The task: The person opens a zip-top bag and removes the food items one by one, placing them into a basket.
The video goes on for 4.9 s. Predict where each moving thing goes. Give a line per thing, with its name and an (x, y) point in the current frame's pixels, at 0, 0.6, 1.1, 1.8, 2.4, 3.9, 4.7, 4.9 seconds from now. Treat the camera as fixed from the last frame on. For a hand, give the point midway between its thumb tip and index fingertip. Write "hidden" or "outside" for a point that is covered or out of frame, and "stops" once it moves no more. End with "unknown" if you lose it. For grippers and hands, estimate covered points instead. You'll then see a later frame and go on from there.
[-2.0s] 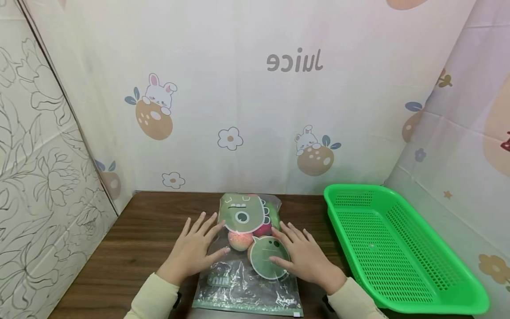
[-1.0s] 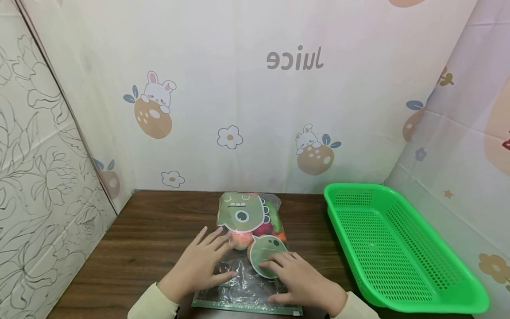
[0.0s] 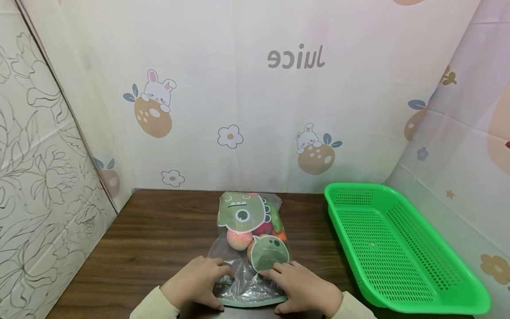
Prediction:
clear zip-top bag with green dinosaur print: (249, 248) (250, 241) (250, 238) (251, 227) (251, 218) (250, 189) (249, 197) (250, 199)
pink and cream peach: (239, 238) (239, 238) (239, 238) (237, 235) (237, 224) (233, 200) (237, 219) (237, 219)
left hand: (236, 297) (227, 288) (226, 274) (234, 246) (235, 225) (236, 160) (236, 169) (238, 170)
right hand: (273, 296) (281, 286) (284, 280) (285, 247) (288, 227) (300, 166) (295, 172) (296, 174)

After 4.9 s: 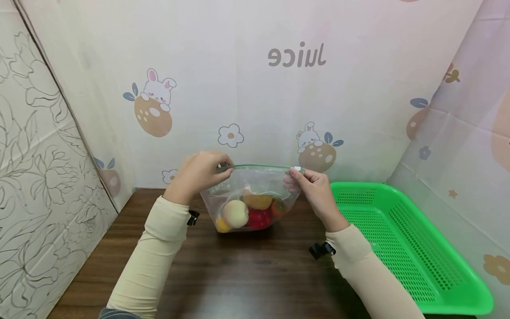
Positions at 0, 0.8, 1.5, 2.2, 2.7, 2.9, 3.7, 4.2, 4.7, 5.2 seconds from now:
left hand: (238, 170) (290, 174) (299, 179) (297, 180) (290, 182) (287, 182) (271, 181) (262, 180) (256, 179) (253, 179)

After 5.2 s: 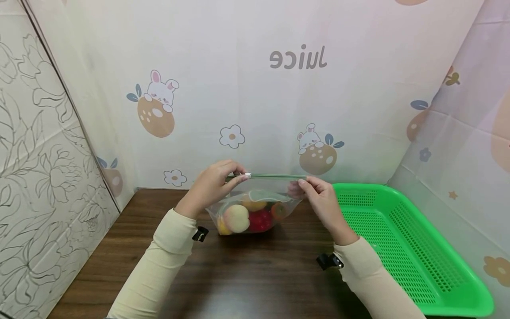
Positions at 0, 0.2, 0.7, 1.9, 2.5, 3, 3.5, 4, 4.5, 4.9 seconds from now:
left hand: (254, 179) (255, 180) (257, 180) (252, 181) (243, 182) (236, 183) (234, 183) (234, 183) (228, 184) (220, 183)
right hand: (304, 181) (304, 176) (278, 178) (266, 182) (268, 183) (269, 183) (268, 181) (259, 184) stops

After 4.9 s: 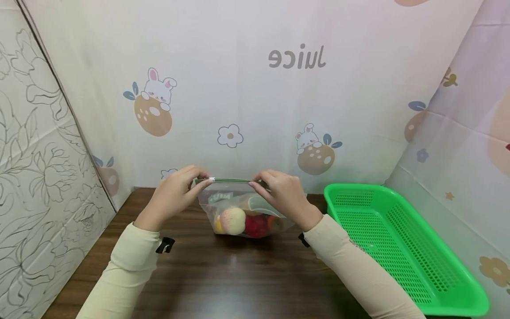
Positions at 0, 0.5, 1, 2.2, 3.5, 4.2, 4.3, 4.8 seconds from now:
left hand: (218, 183) (210, 184) (209, 184) (246, 179) (246, 187) (250, 181) stops

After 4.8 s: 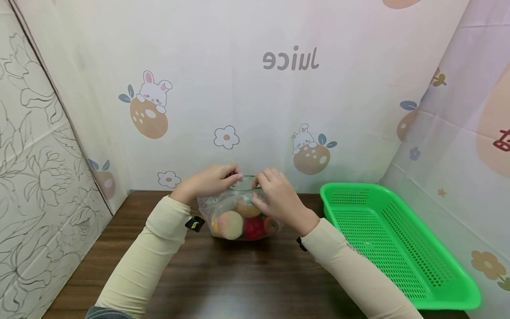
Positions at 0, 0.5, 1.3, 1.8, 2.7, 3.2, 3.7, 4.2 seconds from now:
right hand: (264, 190) (264, 195) (268, 202) (268, 209) (270, 221) (265, 218) (255, 210) (247, 217)

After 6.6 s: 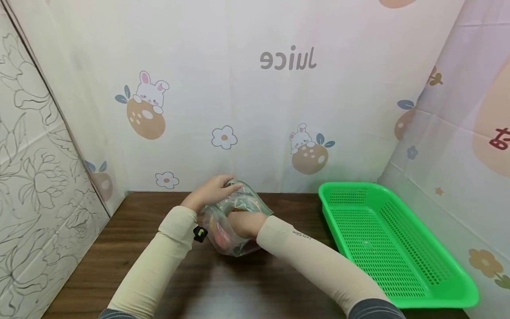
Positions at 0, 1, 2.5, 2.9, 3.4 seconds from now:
pink and cream peach: (225, 237) (235, 223) (281, 205) (304, 211) (332, 222)
right hand: (239, 235) (240, 224) (285, 208) (309, 212) (336, 222)

